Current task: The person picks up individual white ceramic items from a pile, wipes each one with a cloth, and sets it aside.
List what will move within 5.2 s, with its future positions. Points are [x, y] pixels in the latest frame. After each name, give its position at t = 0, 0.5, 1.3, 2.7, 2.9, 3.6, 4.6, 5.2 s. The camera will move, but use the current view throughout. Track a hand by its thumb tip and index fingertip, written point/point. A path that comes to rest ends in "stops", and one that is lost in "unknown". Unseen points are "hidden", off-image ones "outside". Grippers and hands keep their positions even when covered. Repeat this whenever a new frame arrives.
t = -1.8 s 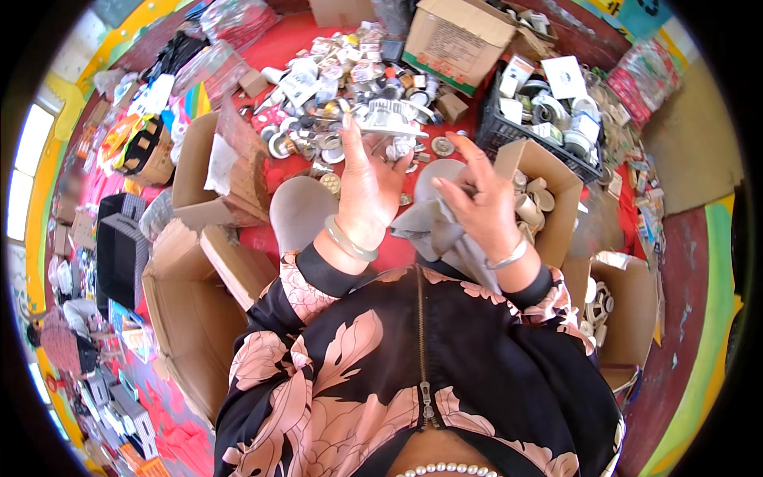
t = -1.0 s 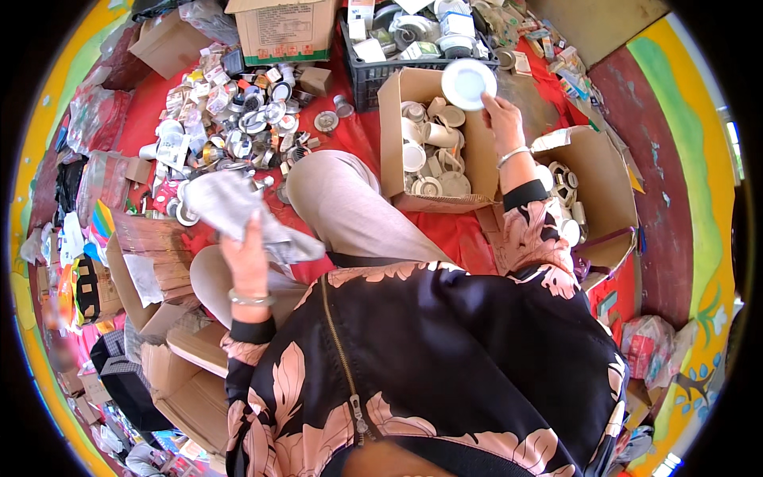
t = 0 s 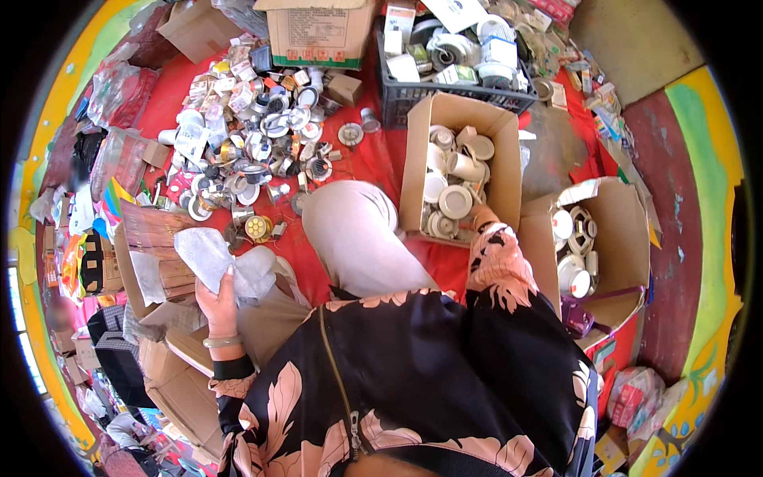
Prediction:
grey wiping cloth: [224, 262] [201, 277] [271, 207] [288, 206] [289, 207] [298, 188] [303, 135] [295, 139]
left hand: [228, 269]/[223, 263] [207, 283]/[206, 271] [175, 346]/[159, 332] [114, 309]/[113, 306] [113, 293]/[114, 290] [123, 280]/[121, 276] [268, 200]/[269, 200] [252, 200]/[251, 201]
right hand: [464, 204]/[463, 205] [446, 155]/[452, 155] [271, 182]/[260, 177] [296, 193]/[287, 193] [298, 197]/[290, 196] [301, 163]/[292, 161] [321, 107]/[311, 110] [310, 114]/[302, 119]

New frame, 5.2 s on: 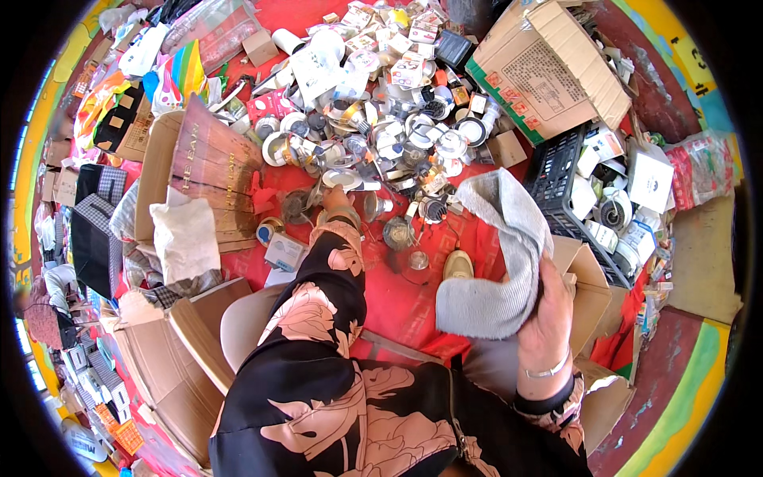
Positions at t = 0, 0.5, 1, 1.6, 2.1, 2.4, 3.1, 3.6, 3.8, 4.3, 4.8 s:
grey wiping cloth: [507, 256] [504, 261] [596, 261] [456, 260] [472, 318] [413, 298] [323, 311] [440, 253] [448, 238] [431, 269] [420, 291]
white downlight with black back: [341, 179] [307, 183] [337, 267] [411, 346] [406, 447] [386, 387] [354, 235] [368, 362] [360, 360] [369, 364] [378, 332]
left hand: [338, 184]/[335, 182] [301, 186]/[300, 178] [270, 155]/[335, 103] [298, 203]/[412, 132] [284, 285]/[417, 177] [343, 276]/[399, 180] [280, 164]/[377, 149] [295, 194]/[413, 176] [241, 207]/[374, 169] [260, 209]/[391, 171] [280, 182]/[383, 170]
right hand: [546, 254]/[530, 242] [543, 239]/[532, 226] [669, 280]/[668, 236] [475, 243]/[514, 207] [482, 266]/[500, 226] [417, 356]/[399, 338] [385, 351]/[332, 347] [427, 301]/[413, 290] [421, 294]/[421, 260] [436, 284]/[426, 268] [432, 277]/[426, 262]

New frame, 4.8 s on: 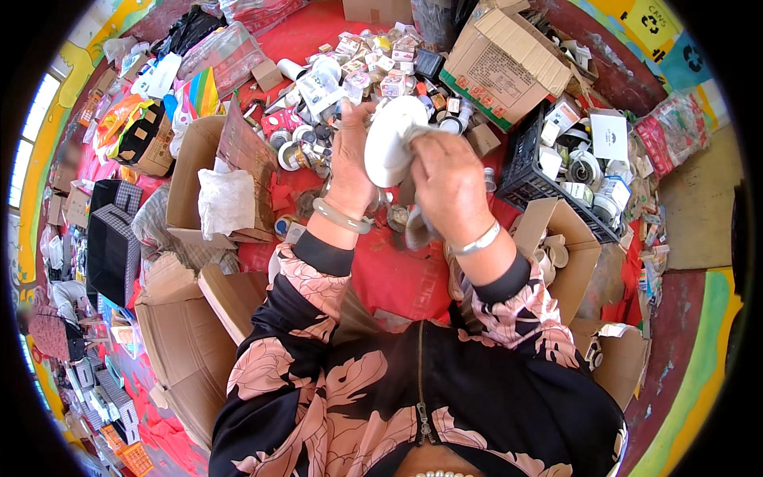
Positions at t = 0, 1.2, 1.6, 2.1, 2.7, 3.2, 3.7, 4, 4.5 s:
grey wiping cloth: [415, 167] [389, 127] [474, 177] [409, 160] [409, 122] [397, 168] [464, 185] [463, 173] [458, 152]
white downlight with black back: [392, 141] [381, 135] [370, 128] [365, 128] [382, 129] [382, 119] [433, 102] [410, 116] [417, 128]
left hand: [337, 101]/[387, 107] [348, 106]/[386, 96] [334, 105]/[363, 100] [335, 111]/[361, 98] [348, 100]/[379, 95] [340, 100]/[374, 97] [381, 105]/[392, 93] [372, 104]/[396, 93] [426, 142]/[426, 113]
right hand: [421, 161]/[415, 142] [393, 158]/[375, 135] [509, 122]/[492, 108] [427, 150]/[406, 138] [408, 153]/[391, 122] [393, 159]/[393, 130] [475, 116]/[466, 102] [474, 124]/[467, 112] [462, 119]/[456, 100]

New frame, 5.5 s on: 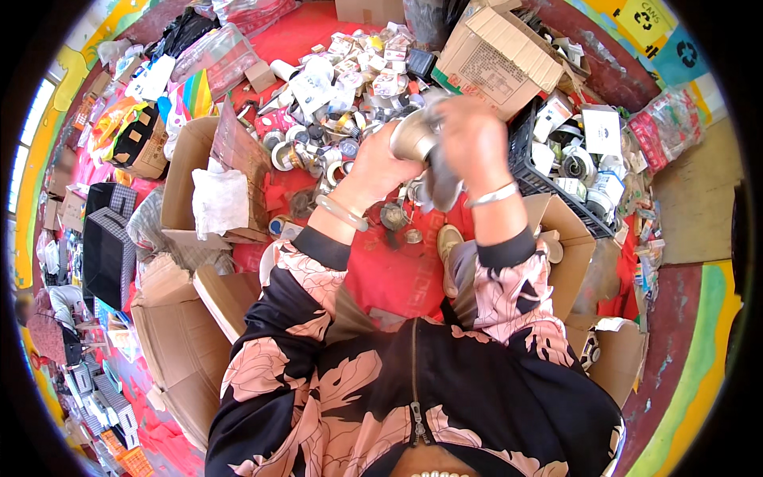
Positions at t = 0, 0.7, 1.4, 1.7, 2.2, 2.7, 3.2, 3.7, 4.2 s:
grey wiping cloth: [441, 167] [447, 179] [481, 163] [450, 182] [457, 196] [473, 157] [484, 152] [425, 153] [451, 123]
white downlight with black back: [415, 137] [412, 127] [412, 133] [414, 140] [425, 158] [417, 148] [395, 124] [387, 132] [383, 115]
left hand: [422, 161]/[414, 134] [413, 153]/[413, 105] [413, 162]/[414, 117] [420, 167]/[419, 131] [417, 179]/[425, 144] [408, 172]/[410, 136] [390, 145]/[392, 101] [384, 143]/[383, 110] [369, 122]/[372, 97]
right hand: [456, 122]/[447, 116] [455, 124]/[448, 112] [502, 113]/[505, 107] [442, 122]/[443, 113] [452, 146]/[438, 137] [529, 105]/[520, 92] [530, 98]/[518, 96] [434, 129]/[420, 119] [462, 108]/[459, 92]

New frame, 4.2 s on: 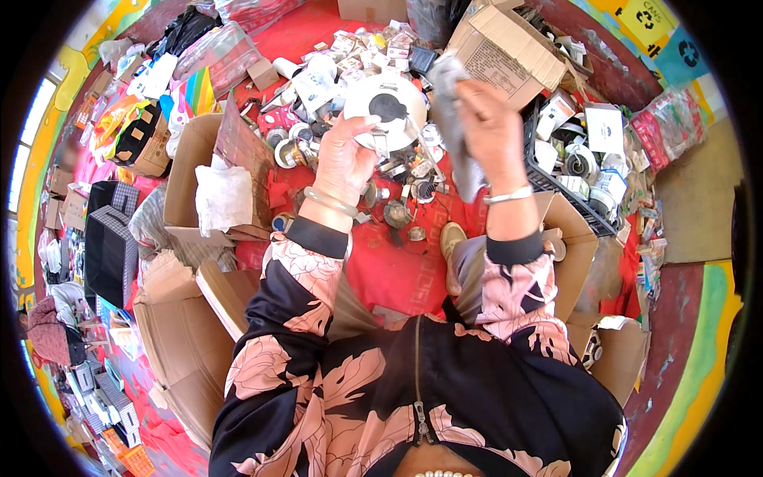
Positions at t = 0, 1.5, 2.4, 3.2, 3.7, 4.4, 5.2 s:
grey wiping cloth: [453, 119] [422, 175] [424, 115] [404, 124] [423, 139] [427, 175] [404, 177]
white downlight with black back: [385, 112] [387, 113] [376, 116] [368, 104] [353, 105] [381, 117] [375, 112]
left hand: [371, 119]/[374, 94] [382, 116]/[384, 94] [367, 109]/[367, 94] [367, 106]/[363, 88] [332, 100]/[340, 85] [369, 109]/[377, 94] [367, 109]/[368, 92]
right hand: [464, 105]/[460, 88] [422, 129]/[423, 101] [433, 128]/[431, 115] [426, 104]/[425, 79] [442, 121]/[435, 104] [428, 122]/[417, 103] [420, 143]/[411, 121]

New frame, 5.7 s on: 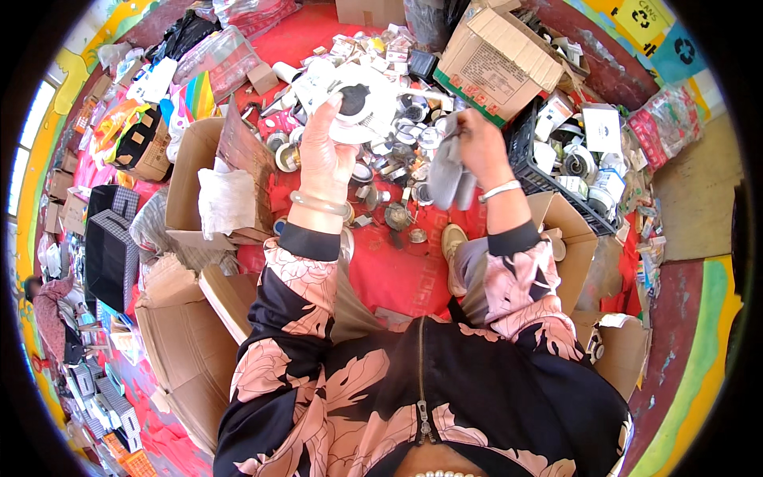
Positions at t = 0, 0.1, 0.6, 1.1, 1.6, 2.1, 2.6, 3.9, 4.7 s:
grey wiping cloth: [451, 169] [464, 152] [407, 121] [458, 175] [441, 159] [420, 175] [470, 172] [429, 128] [461, 113]
white downlight with black back: [355, 105] [347, 106] [375, 119] [417, 171] [394, 119] [392, 131] [358, 107] [390, 122] [413, 151]
left hand: [337, 100]/[342, 88] [328, 100]/[333, 89] [356, 111]/[365, 99] [400, 129]/[417, 131] [385, 119]/[384, 99] [387, 127]/[389, 106] [338, 105]/[339, 87] [389, 127]/[381, 100] [411, 167]/[410, 128]
right hand: [465, 132]/[457, 116] [471, 124]/[464, 109] [406, 140]/[408, 116] [458, 165]/[449, 148] [444, 128]/[447, 105] [432, 143]/[422, 113] [479, 125]/[474, 111] [421, 139]/[432, 113] [468, 129]/[470, 102]

